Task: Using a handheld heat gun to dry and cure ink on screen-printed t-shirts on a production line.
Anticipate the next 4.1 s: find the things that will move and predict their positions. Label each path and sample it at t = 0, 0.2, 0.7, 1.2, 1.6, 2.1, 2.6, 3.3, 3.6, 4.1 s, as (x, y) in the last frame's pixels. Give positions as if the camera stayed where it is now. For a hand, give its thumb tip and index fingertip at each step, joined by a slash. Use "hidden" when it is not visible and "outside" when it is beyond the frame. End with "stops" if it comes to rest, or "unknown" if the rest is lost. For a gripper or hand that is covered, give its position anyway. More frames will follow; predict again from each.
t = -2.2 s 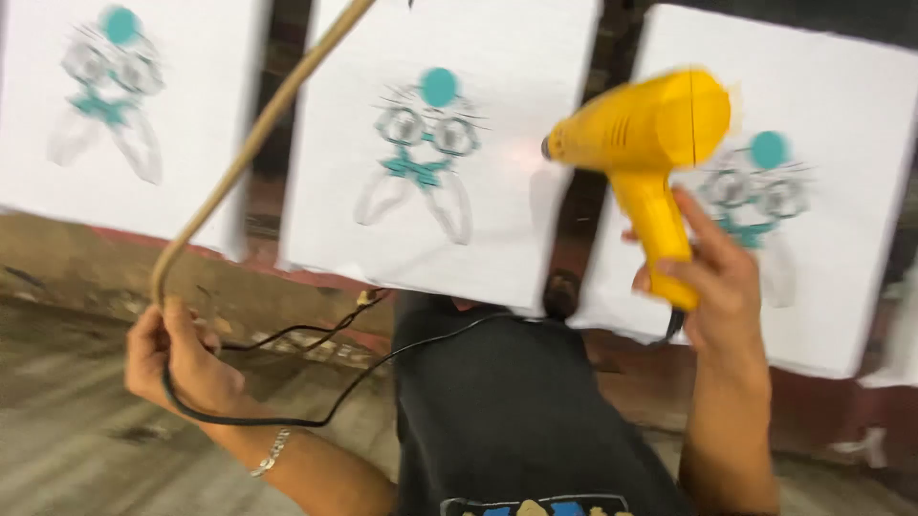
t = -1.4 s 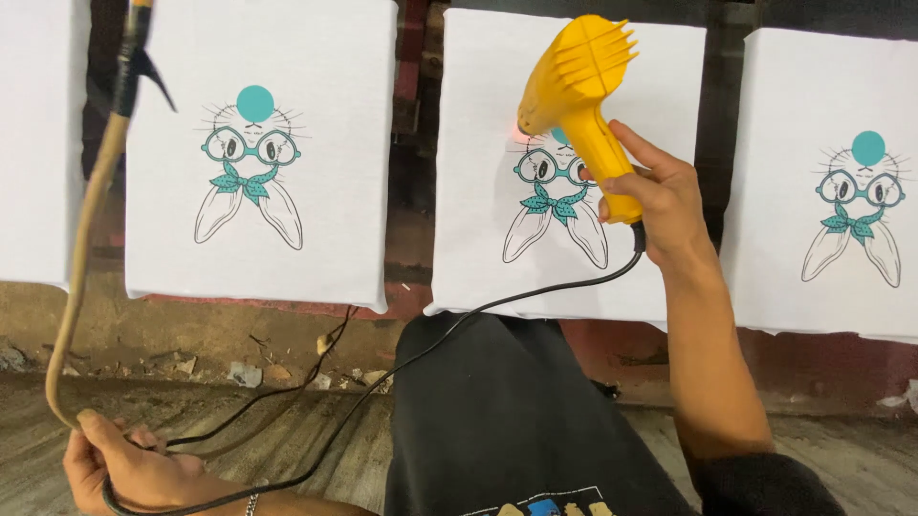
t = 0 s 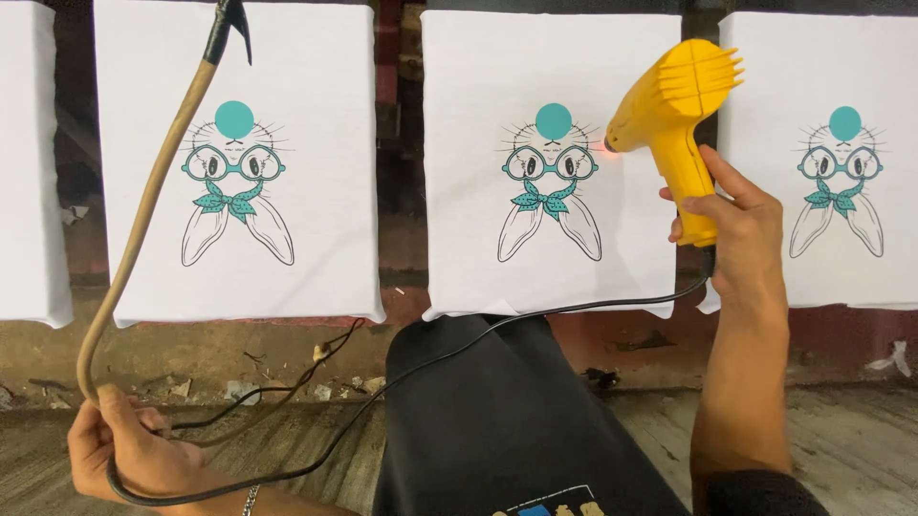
yellow heat gun: (674, 122) (653, 127) (591, 130) (640, 143) (554, 144) (640, 151) (578, 154) (554, 169) (622, 170) (554, 185)
tan and black power cord: (96, 404) (100, 395) (102, 408) (104, 387) (107, 399) (120, 374) (121, 394) (134, 378) (133, 383) (137, 398)
left hand: (101, 390)/(108, 389) (108, 379)/(121, 381) (109, 398)/(115, 402) (106, 379)/(111, 379) (114, 387)/(127, 390) (129, 363)/(145, 367) (129, 381)/(138, 385) (145, 370)/(148, 369) (139, 371)/(148, 375) (145, 387)/(150, 391)
right hand: (681, 201)/(698, 147) (665, 209)/(678, 156) (613, 214)/(618, 157) (653, 228)/(663, 174) (583, 224)/(581, 168) (652, 235)/(666, 181) (607, 237)/(608, 180) (590, 250)/(583, 192) (646, 255)/(651, 200) (592, 263)/(586, 205)

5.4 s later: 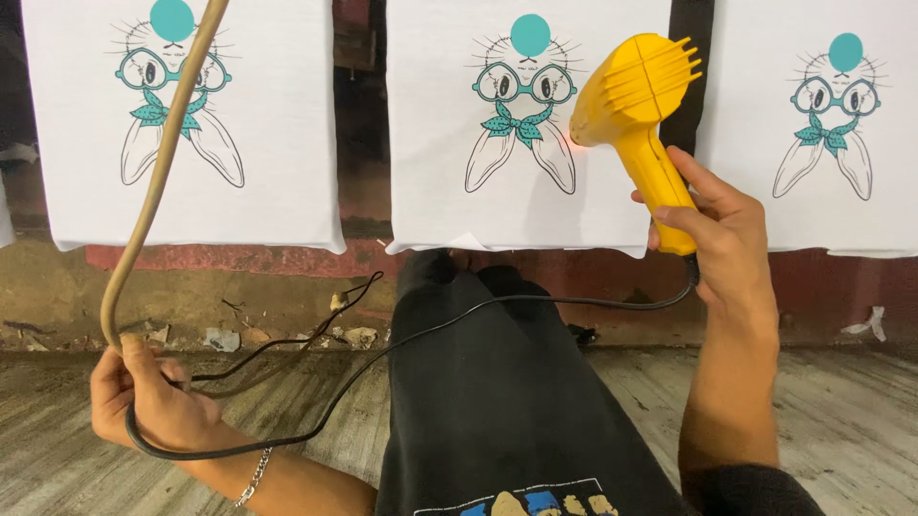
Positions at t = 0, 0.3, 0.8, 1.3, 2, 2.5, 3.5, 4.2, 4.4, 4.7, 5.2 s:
yellow heat gun: (635, 120) (538, 127) (637, 136) (503, 158) (579, 167) (614, 175) (599, 181) (653, 199) (627, 103) (422, 49) outside
tan and black power cord: (116, 348) (115, 360) (121, 345) (91, 341) (47, 332) (50, 343) (37, 342) (6, 284) outside outside outside
left hand: (124, 339)/(128, 343) (124, 349)/(125, 349) (132, 331)/(134, 337) (97, 330)/(121, 336) (53, 324)/(97, 340) (56, 334)/(97, 345) (46, 333)/(82, 343) (17, 281)/(51, 297) outside outside outside
right hand: (655, 212)/(666, 150) (577, 212)/(571, 151) (659, 226)/(666, 166) (547, 242)/(542, 180) (591, 258)/(608, 196) (621, 271)/(643, 215) (604, 276)/(630, 216) (666, 296)/(685, 234) (633, 242)/(643, 159) (456, 181)/(468, 97) (68, 69)/outside

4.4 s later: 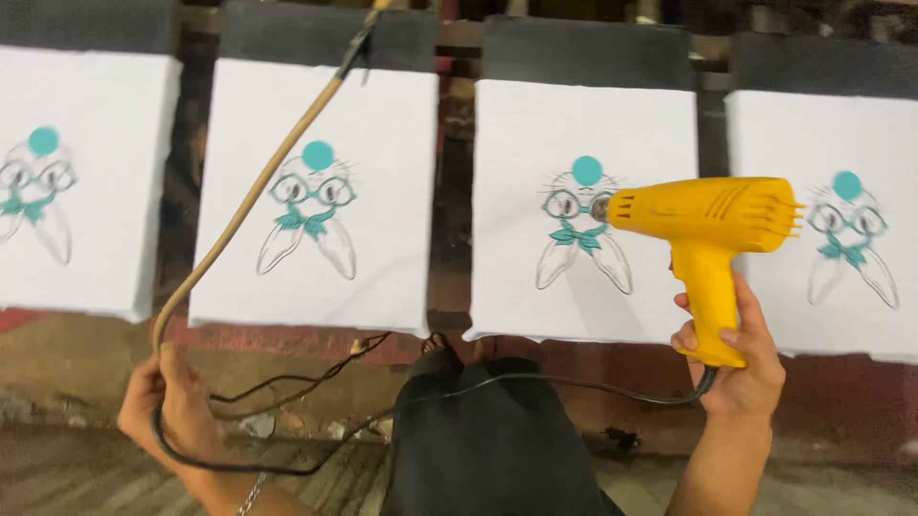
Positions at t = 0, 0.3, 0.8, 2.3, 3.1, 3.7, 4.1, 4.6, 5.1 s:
yellow heat gun: (703, 234) (545, 193) (301, 135) (156, 120) (154, 128) (264, 149) (166, 145) (269, 167) (189, 166)
tan and black power cord: (158, 358) (74, 381) outside outside outside outside outside outside outside
left hand: (172, 351)/(190, 365) (81, 368)/(100, 369) outside outside outside outside outside outside outside
right hand: (723, 337)/(718, 273) (571, 285)/(576, 224) (307, 202)/(337, 159) (167, 184)/(196, 144) (161, 193)/(192, 153) (251, 216)/(294, 179) (172, 211)/(202, 172) (256, 232)/(301, 198) (196, 231)/(225, 191)

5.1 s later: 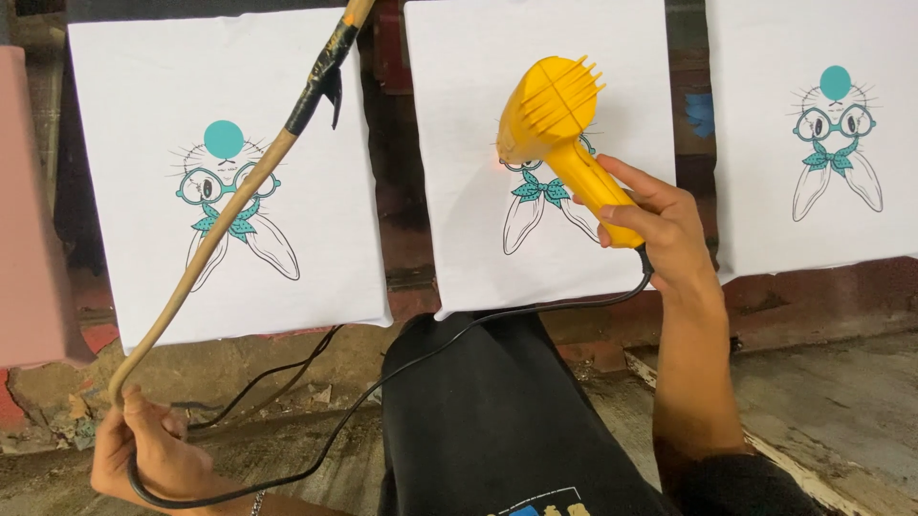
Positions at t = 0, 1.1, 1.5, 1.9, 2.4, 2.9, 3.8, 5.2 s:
yellow heat gun: (556, 133) (605, 133) (651, 142) (556, 159) (630, 157) (613, 165) (649, 175) (554, 248)
tan and black power cord: (116, 400) (119, 398) (120, 378) (113, 393) (122, 371) (128, 378) (138, 369) (132, 377)
left hand: (128, 386)/(152, 393) (128, 383)/(158, 397) (132, 367)/(171, 405) (124, 379)/(157, 403) (136, 359)/(168, 389) (140, 365)/(171, 388) (150, 355)/(181, 388) (144, 365)/(176, 398)
right hand: (601, 211)/(595, 158) (637, 214)/(639, 165) (671, 226)/(679, 175) (605, 234)/(596, 182) (657, 239)/(663, 189) (645, 246)/(649, 195) (677, 260)/(680, 209) (616, 318)/(600, 265)

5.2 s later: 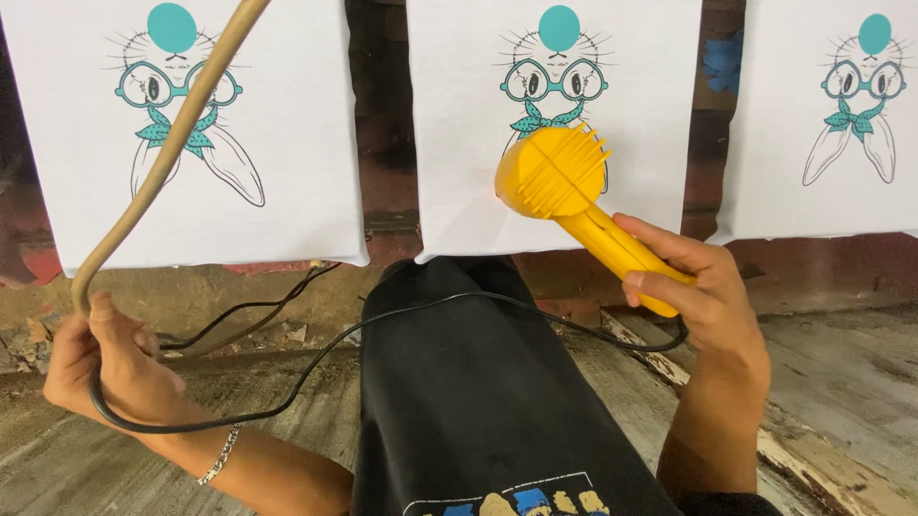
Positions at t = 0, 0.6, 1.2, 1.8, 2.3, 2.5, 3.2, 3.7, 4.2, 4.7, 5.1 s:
yellow heat gun: (571, 198) (568, 210) (662, 205) (686, 119) (611, 121) (412, 79) outside outside outside outside outside
tan and black power cord: (82, 307) (85, 291) (89, 288) (74, 284) outside outside outside outside outside outside outside
left hand: (96, 294)/(137, 333) (101, 278)/(134, 307) (106, 279)/(134, 301) (96, 283)/(131, 311) (10, 295)/(47, 311) outside outside outside outside outside outside
right hand: (631, 279)/(620, 220) (631, 286)/(619, 229) (705, 293)/(708, 232) (717, 218)/(722, 158) (649, 249)/(635, 153) (464, 222)/(456, 115) outside outside/(35, 24) outside (9, 132)/(49, 33) outside/(18, 35)

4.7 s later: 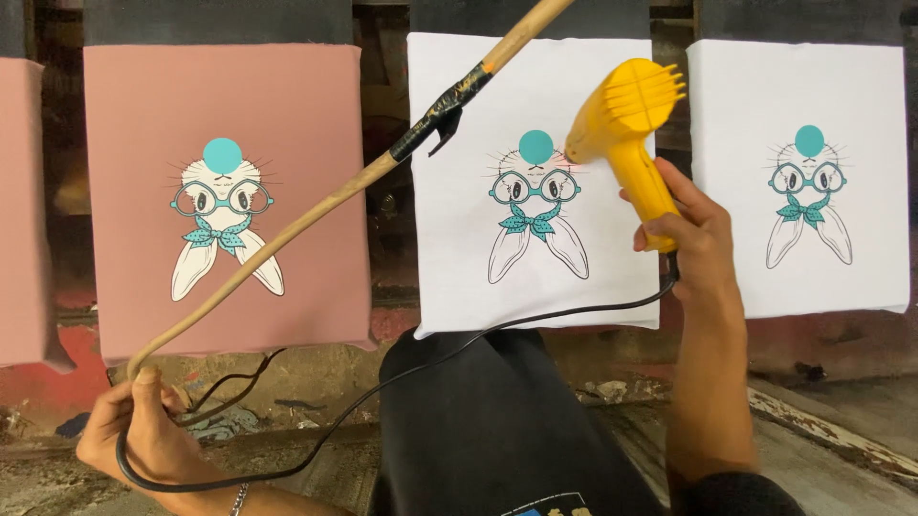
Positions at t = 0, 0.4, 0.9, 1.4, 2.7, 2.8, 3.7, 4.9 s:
yellow heat gun: (627, 132) (602, 135) (605, 140) (582, 150) (544, 171) (578, 166) (541, 185) (628, 204)
tan and black power cord: (135, 374) (138, 365) (139, 375) (139, 371) (148, 376) (152, 373) (145, 375) (160, 357)
left hand: (147, 364)/(158, 381) (149, 358)/(159, 375) (153, 369)/(165, 385) (150, 364)/(162, 379) (162, 371)/(170, 385) (163, 366)/(174, 379) (160, 369)/(168, 381) (173, 349)/(179, 365)
right hand: (650, 226)/(651, 161) (625, 229)/(625, 163) (633, 234)/(635, 168) (613, 244)/(608, 178) (588, 265)/(576, 197) (614, 257)/(608, 195) (587, 278)/(575, 208) (654, 299)/(653, 234)

